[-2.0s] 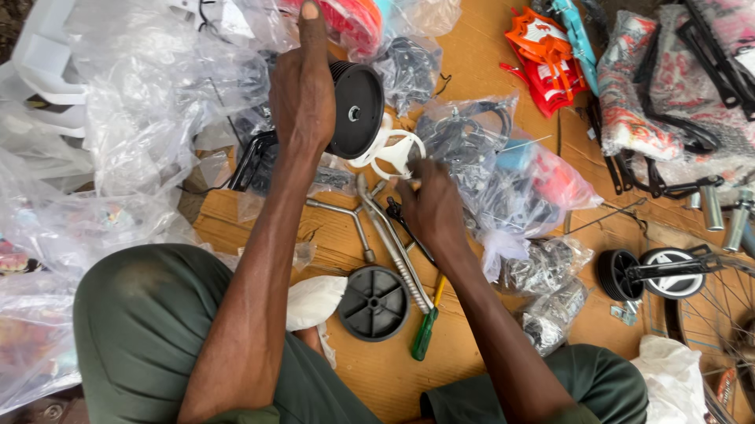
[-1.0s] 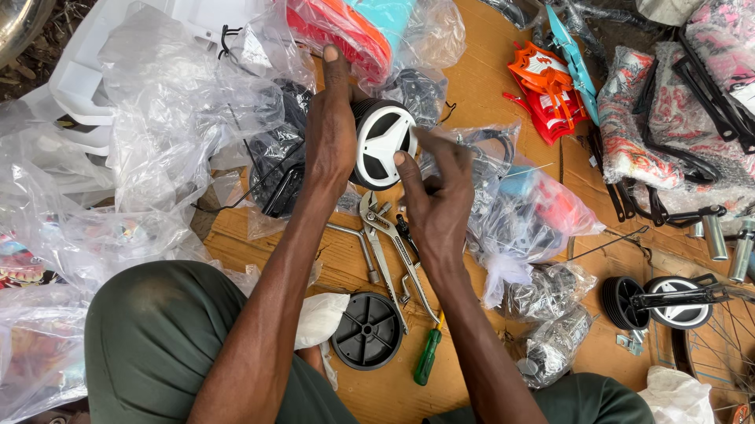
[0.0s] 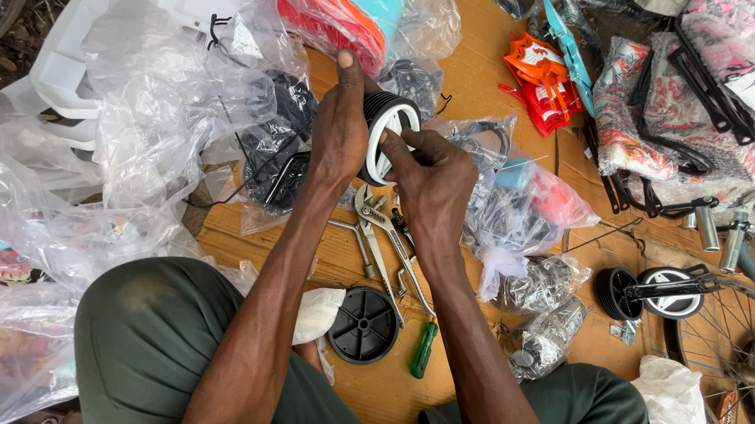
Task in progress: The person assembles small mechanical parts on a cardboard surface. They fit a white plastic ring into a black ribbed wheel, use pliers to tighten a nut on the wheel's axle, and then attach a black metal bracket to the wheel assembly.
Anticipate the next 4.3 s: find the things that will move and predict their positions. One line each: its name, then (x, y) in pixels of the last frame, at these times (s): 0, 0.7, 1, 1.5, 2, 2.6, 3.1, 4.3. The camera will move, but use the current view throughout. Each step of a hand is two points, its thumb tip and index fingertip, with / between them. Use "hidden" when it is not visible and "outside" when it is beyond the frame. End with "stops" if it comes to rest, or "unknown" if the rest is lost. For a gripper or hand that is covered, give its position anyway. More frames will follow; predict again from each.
black ribbed wheel with bracket: (387, 135) (397, 120) (395, 130) (418, 132) (421, 137) (408, 133) stops
white three-spoke plastic ring: (393, 143) (399, 127) (396, 138) (419, 151) (415, 152) (406, 148) stops
left hand: (338, 63)/(376, 110) (404, 103)/(400, 88) (415, 121)/(408, 97) (441, 171)/(433, 105) (426, 152)/(421, 118) (436, 160)/(409, 115) (420, 137)/(408, 117) (432, 138)/(409, 119)
right hand: (388, 137)/(401, 134) (444, 132)/(431, 122) (431, 137)/(413, 124) (435, 162)/(441, 128) (426, 156)/(442, 108) (419, 140)/(427, 107) (410, 142)/(417, 114) (415, 133)/(422, 114)

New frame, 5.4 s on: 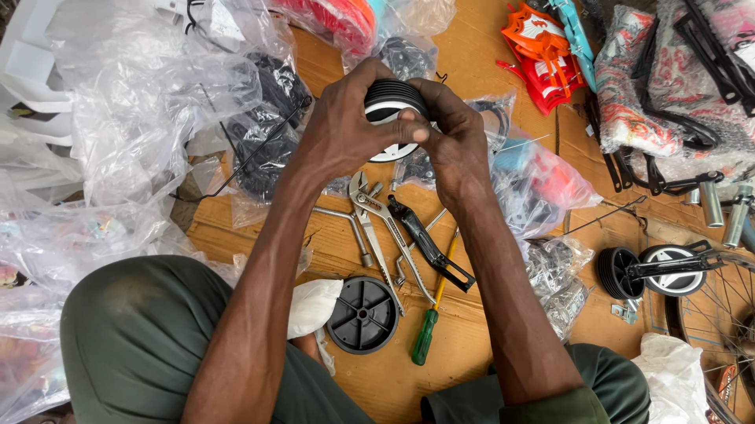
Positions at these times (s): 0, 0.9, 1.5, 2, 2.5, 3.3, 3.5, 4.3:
black ribbed wheel with bracket: (395, 117) (384, 114) (397, 118) (396, 121) (412, 101) (679, 231) (675, 227) (675, 236)
white three-spoke plastic ring: (393, 131) (383, 122) (390, 128) (387, 131) (373, 98) (673, 238) (668, 234) hidden
clear bag of black, blue and pink parts: (523, 179) (523, 179) (523, 179) (523, 179) (523, 179) (523, 179) (523, 179) (484, 170)
left hand: (428, 140)/(394, 95) (404, 112)/(377, 70) (420, 146)/(395, 90) (419, 123)/(393, 94) (365, 50)/(377, 53) (342, 69)/(339, 72) (335, 70)/(331, 72) (330, 74)/(329, 73)
right hand: (401, 117)/(404, 88) (404, 138)/(423, 92) (404, 114)/(406, 84) (403, 115)/(406, 87) (413, 143)/(420, 121) (648, 258)/(659, 260) (645, 246)/(681, 247) (496, 132)/(514, 136)

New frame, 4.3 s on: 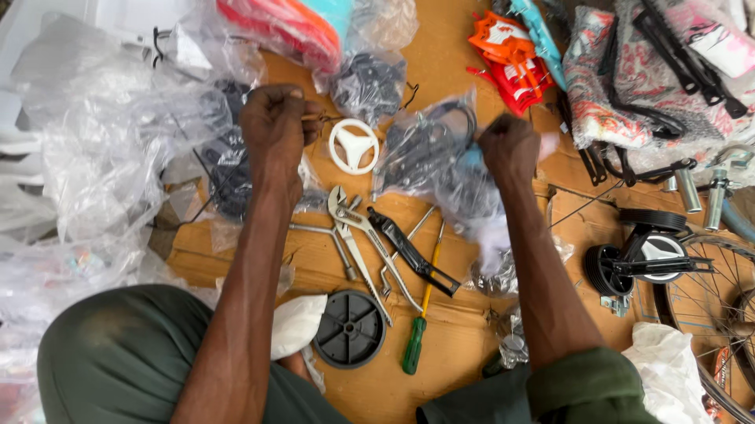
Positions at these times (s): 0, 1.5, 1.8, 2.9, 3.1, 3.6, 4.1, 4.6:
white three-spoke plastic ring: (353, 146) hidden (339, 144) (343, 196) stops
black ribbed wheel: (349, 329) (349, 329) (349, 329) (374, 299) (419, 203) (414, 122) (384, 122) (312, 60)
black metal bracket: (412, 253) (378, 160) (275, 116) (302, 111) (323, 129) (365, 138) (354, 151) (315, 162)
clear bag of black, blue and pink parts: (454, 171) (408, 101) stops
left hand: (298, 91)/(297, 89) (329, 96)/(358, 138) (287, 69)/(290, 85) (325, 85)/(315, 63) (355, 116)/(350, 81) (381, 147)/(373, 140) (358, 150)/(366, 149) (345, 110)/(335, 97)
right hand: (471, 132)/(489, 134) (411, 140)/(403, 135) (358, 146)/(367, 128) (372, 363)/(364, 248) (430, 197)/(428, 185) (421, 137)/(419, 112) (365, 158)/(390, 101) (389, 227)/(403, 223)

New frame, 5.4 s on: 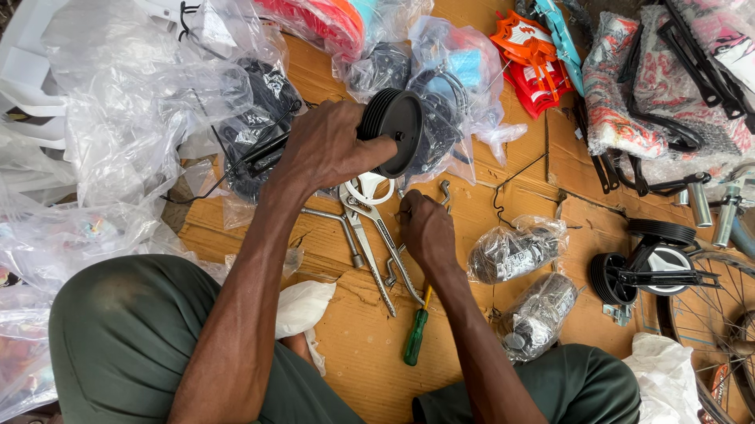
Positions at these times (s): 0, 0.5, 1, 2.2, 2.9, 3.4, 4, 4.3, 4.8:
black ribbed wheel: (393, 132) (392, 121) (392, 137) (409, 124) (402, 138) (400, 152) (394, 151) (395, 152) (390, 145)
black metal bracket: (277, 146) (339, 161) (340, 168) (286, 140) (290, 146) (301, 139) (295, 140) (295, 140) (290, 131)
small metal washer: (401, 214) (401, 184) (400, 128) (412, 139) hidden hidden hidden hidden hidden
left hand: (386, 148)/(359, 155) (361, 95)/(373, 128) (373, 110)/(378, 143) (402, 153)/(384, 148) (393, 167)/(370, 159) (389, 185)/(369, 173) (394, 184)/(363, 174) (392, 184)/(362, 174) (389, 176)/(364, 172)
right hand: (404, 209)/(403, 209) (454, 136)/(457, 137) (406, 140)/(406, 128) (434, 134)/(440, 122) (413, 150)/(413, 150) (408, 167)/(413, 170) (406, 175)/(402, 161) (406, 175)/(402, 169) (402, 176)/(401, 162)

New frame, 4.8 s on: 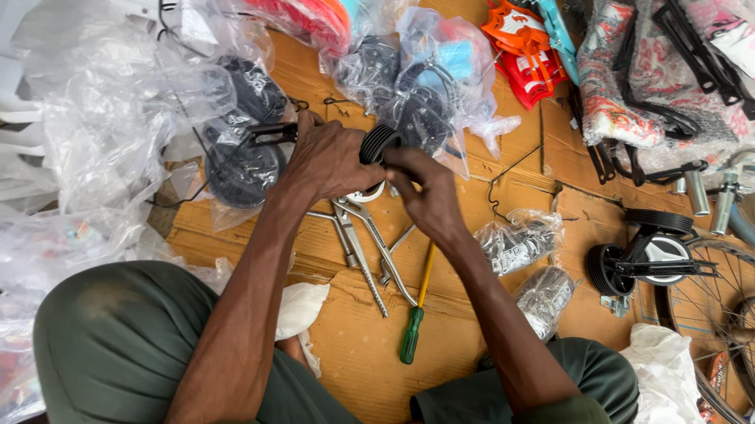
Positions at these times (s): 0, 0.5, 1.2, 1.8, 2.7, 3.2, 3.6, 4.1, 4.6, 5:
black ribbed wheel: (380, 145) (366, 115) (372, 107) (376, 106) (365, 139) (367, 154) (371, 158) (372, 157) (369, 157) (375, 156)
black metal bracket: (277, 133) (253, 129) (249, 121) (250, 116) (248, 110) (263, 123) (265, 122) (270, 119) stops
silver slip-joint pliers: (367, 240) (366, 238) (415, 189) (398, 189) (443, 200) (411, 222) (409, 220) (408, 218) (404, 218) (403, 226)
small metal washer: hidden (373, 118) (377, 116) (373, 126) (367, 140) hidden hidden hidden hidden hidden
left hand: (380, 176)/(354, 173) (369, 138)/(357, 132) (376, 138)/(362, 128) (382, 136)/(359, 132) (357, 143)/(348, 107) (366, 198)/(358, 159) (367, 198)/(363, 161) (366, 195)/(363, 164) (362, 196)/(359, 164) (369, 194)/(369, 162)
right hand: (393, 176)/(391, 162) (355, 274)/(376, 219) (400, 197)/(397, 181) (392, 184)/(385, 180) (423, 188)/(406, 176) (403, 221)/(386, 221) (406, 214)/(390, 210) (401, 221)/(397, 213) (392, 218)/(385, 211) (389, 219)/(382, 223)

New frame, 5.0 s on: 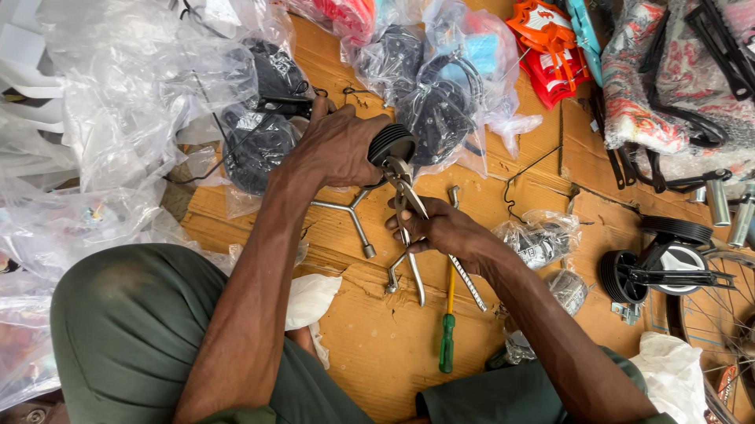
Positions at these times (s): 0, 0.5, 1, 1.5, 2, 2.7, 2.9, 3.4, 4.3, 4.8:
black ribbed wheel: (392, 146) (396, 85) (399, 89) (402, 93) (396, 130) (411, 93) (411, 104) (433, 104) (384, 129) (366, 142)
black metal bracket: (289, 106) (278, 109) (282, 103) (284, 102) (274, 84) (293, 112) (293, 112) (300, 78) (296, 98) hidden
silver slip-joint pliers: (418, 218) (447, 228) (446, 195) (442, 199) (439, 219) (486, 191) (447, 205) (453, 228) (447, 191) (421, 215)
small metal washer: hidden (399, 90) (404, 95) (406, 100) (411, 100) (417, 100) (416, 113) (406, 122) (388, 137) (373, 150)
left hand: (383, 184)/(385, 152) (382, 90)/(386, 84) (392, 100)/(383, 80) (396, 107)/(391, 75) (394, 133)/(370, 138) (405, 111)/(400, 75) (408, 123)/(388, 66) (424, 135)/(418, 106) (365, 72)/(374, 115) (367, 110)/(369, 110)
right hand: (403, 210)/(395, 215) (433, 218)/(423, 214) (443, 214)/(430, 194) (446, 212)/(422, 194) (431, 236)/(413, 238) (479, 208)/(464, 199) (449, 209)/(425, 202) (458, 210)/(442, 220) (441, 214)/(451, 222) (412, 232)/(411, 255)

